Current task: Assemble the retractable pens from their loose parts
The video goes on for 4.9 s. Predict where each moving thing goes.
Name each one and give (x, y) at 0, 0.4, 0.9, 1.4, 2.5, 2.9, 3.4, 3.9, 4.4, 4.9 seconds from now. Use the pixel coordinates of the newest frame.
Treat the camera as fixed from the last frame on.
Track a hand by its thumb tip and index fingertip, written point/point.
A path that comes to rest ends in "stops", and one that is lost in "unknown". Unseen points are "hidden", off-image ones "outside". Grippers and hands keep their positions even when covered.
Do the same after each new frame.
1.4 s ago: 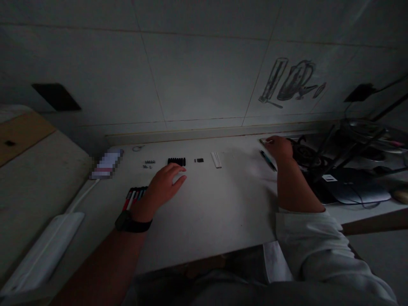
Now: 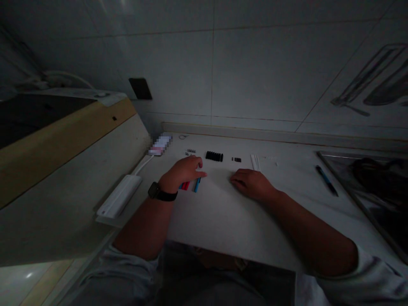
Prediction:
blue pen barrel: (197, 184) (218, 183) (222, 170) (226, 163) (226, 167) (227, 168) (230, 171) (232, 174) (234, 172) (245, 166)
left hand: (205, 175)/(201, 169) (215, 186)/(214, 185) (226, 173)/(226, 172) (225, 165)/(224, 163) (226, 169)/(224, 166) (227, 173)/(226, 170) (228, 178)/(230, 175) (230, 179)/(231, 176) (229, 178)/(230, 176) (214, 157)/(215, 153)
right hand: (233, 181)/(231, 183) (232, 182)/(226, 176) (232, 178)/(231, 175) (238, 168)/(236, 171) (271, 164)/(269, 162) (241, 167)/(241, 166) (237, 170)/(237, 169) (236, 172)/(235, 172) (232, 177)/(232, 173) (245, 165)/(244, 164)

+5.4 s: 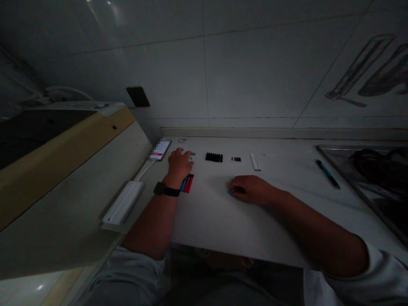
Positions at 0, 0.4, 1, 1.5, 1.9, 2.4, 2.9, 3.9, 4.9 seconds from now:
black pen grip section: hidden hidden hidden (221, 158) (221, 157) (226, 157) (240, 163) (234, 169) (230, 169)
left hand: (192, 161)/(191, 153) (190, 160)/(191, 155) (197, 161)/(197, 161) (220, 169)/(220, 168) (213, 159)/(211, 157) (210, 156)/(208, 155) (221, 165)/(219, 162) (226, 171)/(224, 169) (224, 170)/(223, 169)
right hand: (234, 194)/(230, 192) (232, 198)/(225, 187) (234, 184)/(228, 175) (239, 164)/(235, 155) (231, 161)/(221, 156) (227, 158)/(225, 158) (235, 164)/(236, 161) (232, 171)/(231, 170) (233, 171)/(231, 168)

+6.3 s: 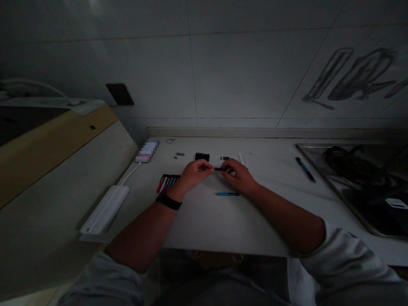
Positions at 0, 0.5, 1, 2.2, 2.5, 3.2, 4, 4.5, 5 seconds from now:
right hand: (222, 173)/(221, 169) (221, 176)/(218, 174) (235, 161)/(232, 156) (229, 165)/(226, 165) (226, 165)/(227, 164) (223, 168)/(224, 167) (249, 163)/(247, 163) (253, 163)/(249, 163) (252, 165)/(249, 163)

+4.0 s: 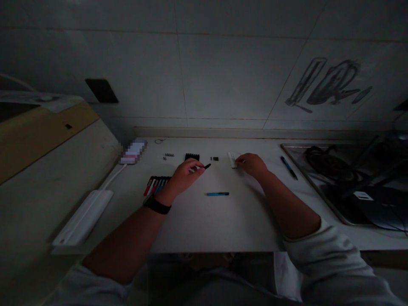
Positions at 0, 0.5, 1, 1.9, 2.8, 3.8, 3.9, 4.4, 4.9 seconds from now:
black pen grip section: (207, 167) (206, 167) (207, 166) (204, 166) (207, 172) (201, 163) (199, 160) (202, 162) (201, 164)
white ink refill: (234, 160) (236, 161) (237, 162) (220, 169) (215, 172) (212, 160) (209, 157) (211, 159) (210, 160)
left hand: (203, 169)/(204, 168) (203, 169)/(204, 168) (203, 169)/(204, 168) (201, 169)/(201, 168) (205, 175)/(205, 173) (198, 166)/(198, 164) (196, 163)/(195, 162) (198, 165)/(198, 164) (198, 166)/(199, 165)
right hand: (238, 163)/(237, 163) (242, 163)/(239, 162) (241, 165)/(238, 163) (226, 170)/(223, 171) (216, 171)/(211, 170) (223, 160)/(222, 154) (224, 160)/(223, 160) (236, 160)/(234, 161) (219, 197)/(217, 195)

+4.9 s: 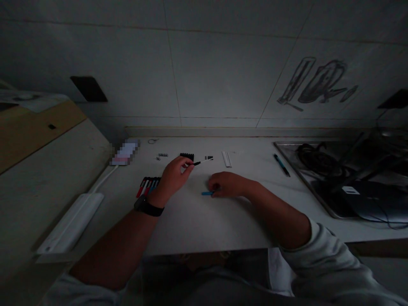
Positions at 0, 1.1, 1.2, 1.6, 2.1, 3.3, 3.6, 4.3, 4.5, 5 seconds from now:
blue pen barrel: (210, 194) (218, 161) (217, 165) (213, 168) (211, 167) stops
left hand: (192, 166)/(193, 165) (191, 167)/(192, 164) (192, 167)/(193, 165) (195, 169)/(195, 166) (196, 168)/(197, 168) (195, 166)/(195, 171) (197, 170)/(196, 166) (197, 173)/(196, 164) (195, 168)/(197, 172) (197, 169)/(199, 172)
right hand: (214, 197)/(212, 195) (219, 164)/(216, 163) (218, 166)/(214, 164) (213, 169)/(210, 168) stops

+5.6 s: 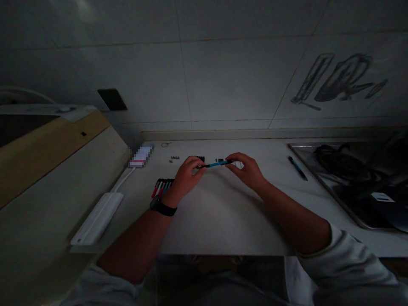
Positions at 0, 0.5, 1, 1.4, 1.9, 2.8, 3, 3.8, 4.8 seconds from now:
blue pen barrel: (220, 163) (243, 153) (294, 145) (292, 165) (293, 167) stops
black pen grip section: (205, 166) (236, 163) (290, 158) (298, 175) (299, 175) stops
silver pen tip cone: hidden (229, 167) (285, 163) (299, 180) hidden hidden hidden hidden hidden
left hand: (205, 167)/(206, 166) (210, 174)/(211, 170) (209, 174)/(210, 169) (209, 174)/(210, 171) (209, 175)/(210, 172) (208, 175)/(210, 173) (208, 176)/(210, 174) (209, 176)/(210, 174) (180, 168)/(181, 161)
right hand: (226, 164)/(226, 160) (247, 146)/(248, 140) (290, 137)/(294, 132) (288, 157)/(285, 154) unknown

